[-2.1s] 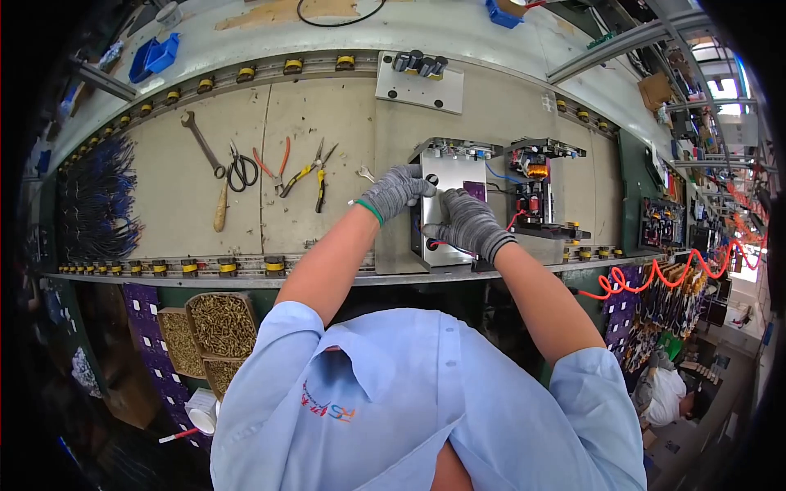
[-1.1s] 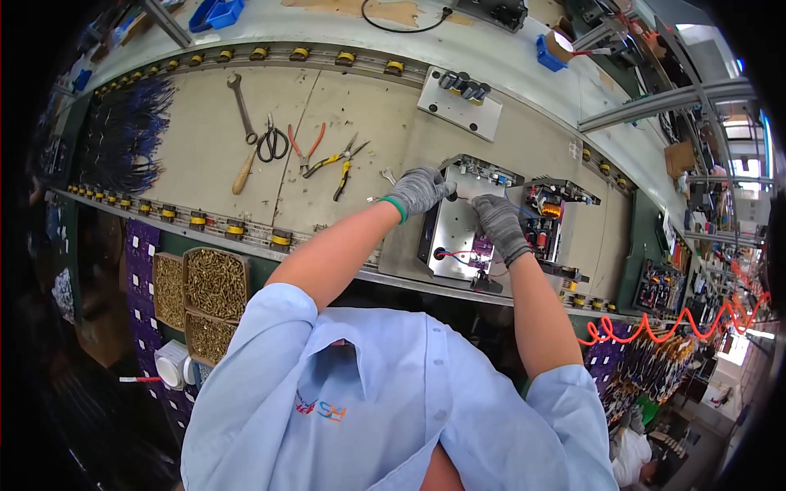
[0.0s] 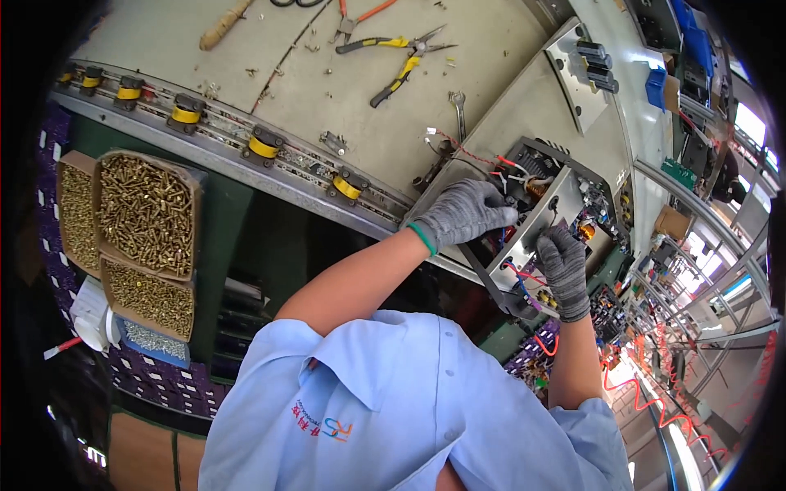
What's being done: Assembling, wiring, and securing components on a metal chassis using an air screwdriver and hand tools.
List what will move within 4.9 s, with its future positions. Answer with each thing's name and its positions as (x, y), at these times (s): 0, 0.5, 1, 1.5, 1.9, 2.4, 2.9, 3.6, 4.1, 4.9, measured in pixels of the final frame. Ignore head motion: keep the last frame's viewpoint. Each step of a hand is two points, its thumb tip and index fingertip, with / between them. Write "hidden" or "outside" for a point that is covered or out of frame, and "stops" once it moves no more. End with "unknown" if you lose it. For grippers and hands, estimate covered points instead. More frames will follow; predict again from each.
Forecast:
blue wire with purple terminal: hidden (487, 239) (498, 228) (475, 208) (522, 191) (535, 192) (549, 194) (565, 207) stops
left hand: (511, 214)/(497, 208) (496, 214)/(492, 206) (505, 198)/(500, 213) (508, 182)/(504, 194) (502, 162)/(498, 153) (515, 213)/(530, 178) (526, 201)/(535, 178) (513, 223)/(507, 208) (531, 210)/(520, 212) (500, 217)/(510, 194)
right hand: (542, 241)/(537, 246) (541, 245)/(536, 243) (539, 246)/(535, 244) (537, 248)/(533, 242) (535, 246)/(532, 235) (537, 246)/(532, 240) (541, 233)/(537, 222) (540, 231)/(538, 215) stops

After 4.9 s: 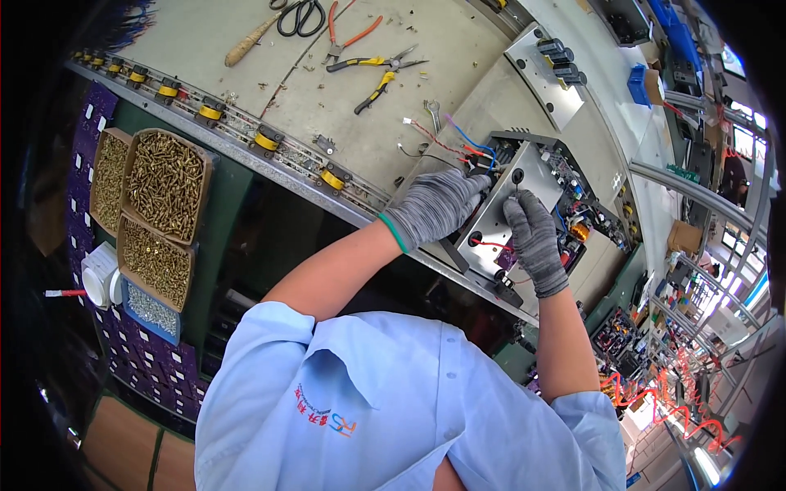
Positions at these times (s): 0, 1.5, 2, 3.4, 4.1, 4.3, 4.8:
blue wire with purple terminal: (470, 139) (477, 172) (462, 245) stops
thick red wire: (493, 244) (493, 244) (493, 244) (471, 247) (464, 245) (464, 242) (468, 233)
thin black wire with white connector: (517, 187) hidden (532, 182) (535, 191) stops
left hand: (470, 198)/(480, 178) (462, 162)/(453, 152) (464, 165)/(452, 180) (451, 224)/(454, 212) (443, 238)/(452, 232) (444, 238)/(453, 234) (438, 223)/(449, 218)
right hand: (509, 204)/(510, 195) (517, 171)/(517, 163) (571, 193)/(562, 209) (474, 258)/(484, 262) (462, 261)/(467, 259) (462, 259)/(465, 255) (459, 241)/(467, 238)

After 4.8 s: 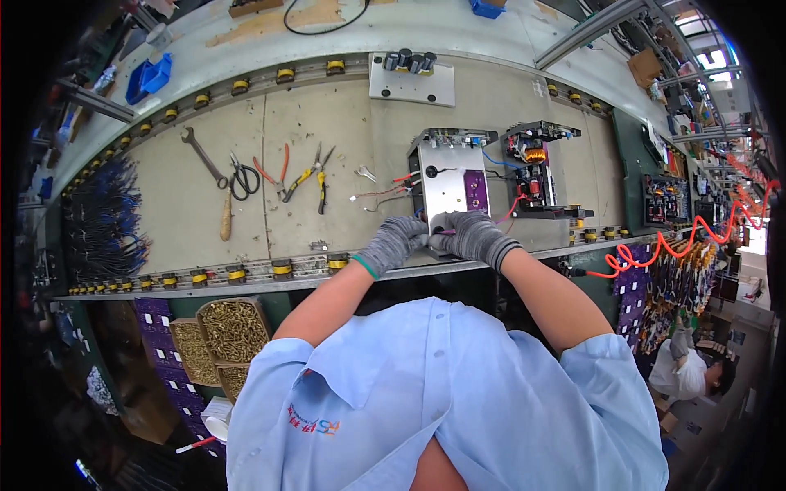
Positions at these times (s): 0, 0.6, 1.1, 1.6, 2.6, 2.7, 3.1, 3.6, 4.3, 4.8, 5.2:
thick red wire: (442, 232) (469, 237) stops
thin black wire with white connector: (447, 169) (447, 169) (447, 169) (440, 180) (429, 181) (428, 181) (449, 174) (449, 174) hidden hidden hidden
thin red wire with white connector: (376, 193) (376, 193) (376, 193) (376, 193) (376, 193) (376, 193) (374, 186) (377, 180) (412, 184) hidden hidden
left hand: (420, 241)/(426, 232) (393, 199)/(401, 219) (369, 161)/(383, 160) (408, 180)/(409, 190) (431, 170)/(416, 164) (426, 166)/(414, 168) (350, 183)/(354, 190) (359, 171)/(364, 177) (415, 169)/(413, 167) (424, 179)/(430, 174) (433, 169)/(425, 176)
right hand: (437, 242)/(446, 235) (523, 218)/(529, 221) (429, 244)/(432, 211) (450, 191)/(454, 189) (429, 199)/(432, 195) (429, 198)/(432, 195) (436, 210)/(443, 199) (395, 216)/(390, 195) (436, 184)/(448, 178) (441, 212)/(445, 205) (441, 214)/(441, 207)

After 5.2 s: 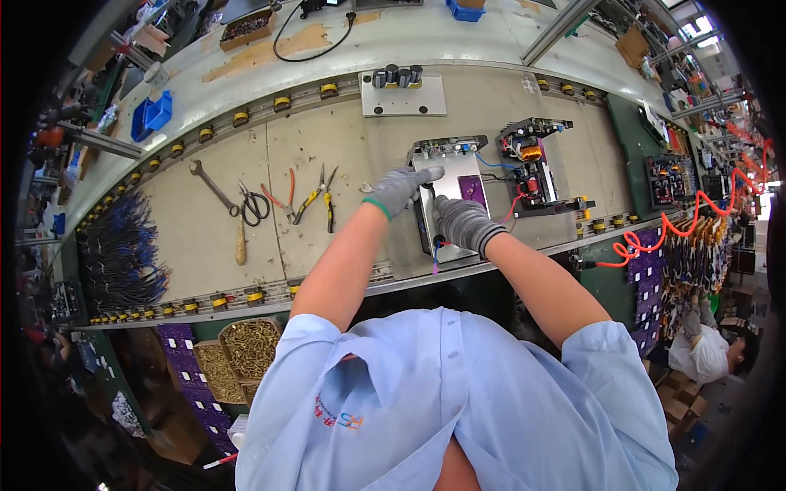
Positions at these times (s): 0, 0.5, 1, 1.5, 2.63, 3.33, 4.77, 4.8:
silver metal plate with purple circuit board: (403, 95) (403, 95) (403, 95) (403, 95) (403, 95) (402, 97) (543, 110) (539, 110)
black chassis with copper coil: (533, 169) (533, 169) (533, 169) (533, 169) (533, 169) (533, 169) (536, 187) (535, 186)
left hand: (431, 179)/(424, 186) (424, 178)/(414, 170) (430, 232)/(430, 199) (436, 282)/(442, 242) (386, 198)/(381, 200) (393, 118)/(392, 104) (522, 131)/(509, 120) (519, 133)/(505, 120)
right hand: (443, 222)/(443, 214) (430, 213)/(433, 208) (437, 184)/(432, 182) (445, 198)/(440, 193) (639, 350)/(627, 349) (519, 299)/(479, 272) (537, 237)/(533, 232) (534, 239)/(529, 233)

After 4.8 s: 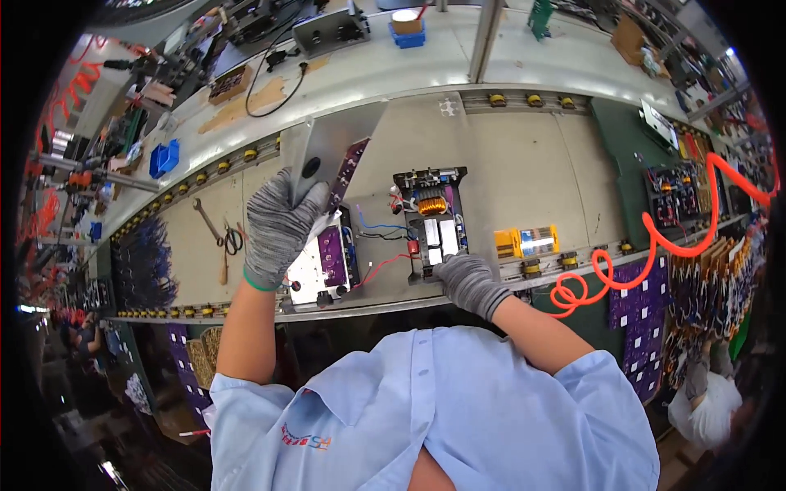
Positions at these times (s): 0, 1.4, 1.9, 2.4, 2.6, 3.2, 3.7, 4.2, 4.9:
silver metal plate with purple circuit board: (333, 161) (297, 206) (344, 223) (416, 207) (415, 219) (423, 208) (428, 223) (425, 227) (434, 223)
black chassis with copper coil: (436, 225) (422, 228) (455, 238) stops
left hand: (322, 188)/(312, 179) (300, 238)/(290, 219) (313, 210)/(320, 200) (374, 190)/(384, 197) (380, 206)/(378, 208) (398, 215)/(387, 221) (398, 222)/(390, 224) (402, 235)/(394, 233) (421, 169)/(427, 157)
right hand: (446, 281)/(445, 273) (423, 248)/(419, 242) (437, 244)/(432, 237) (456, 256)/(449, 242) (459, 259)/(451, 245) (456, 244)/(455, 231) (480, 288)/(487, 288) (485, 287)/(491, 280) (469, 167)/(464, 179)

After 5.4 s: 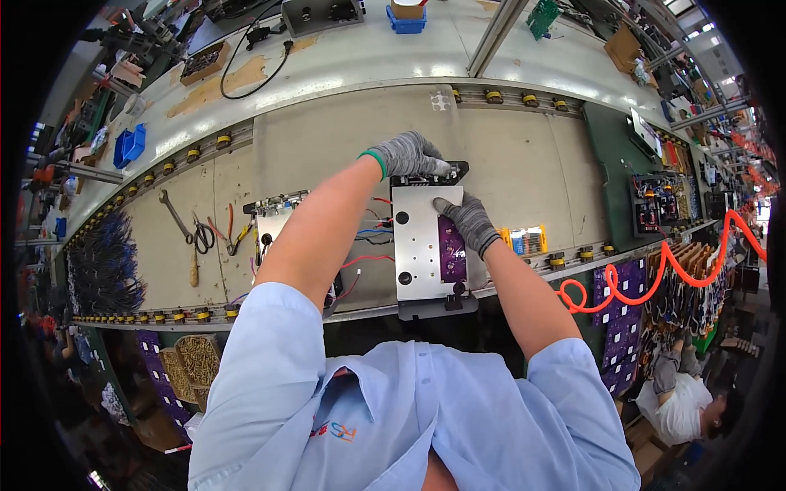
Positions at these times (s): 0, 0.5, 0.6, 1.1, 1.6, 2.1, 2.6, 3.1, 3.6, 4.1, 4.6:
thick red wire: (367, 258) (367, 258) (367, 258) (367, 258) (367, 258) (367, 258) (367, 258) (367, 258) (372, 263) (370, 277) (390, 254)
left hand: (448, 171)/(435, 165) (444, 183)/(438, 176) (446, 183)/(439, 175) (429, 180)/(419, 154) (411, 276)/(405, 277) (406, 286)/(401, 275) (420, 303)/(405, 282) (420, 295)/(408, 272) (388, 256)/(397, 257) (385, 263)/(390, 258) (375, 232)/(389, 235)
right hand: (436, 201)/(442, 196) (439, 200)/(444, 196) (437, 199)/(443, 197) (444, 198)/(452, 196) (427, 309)/(420, 303) (467, 237)/(467, 227) (456, 229)/(464, 231) (454, 233)/(464, 226) (446, 289)/(438, 279) (402, 257)/(402, 248) (407, 235)/(412, 229)

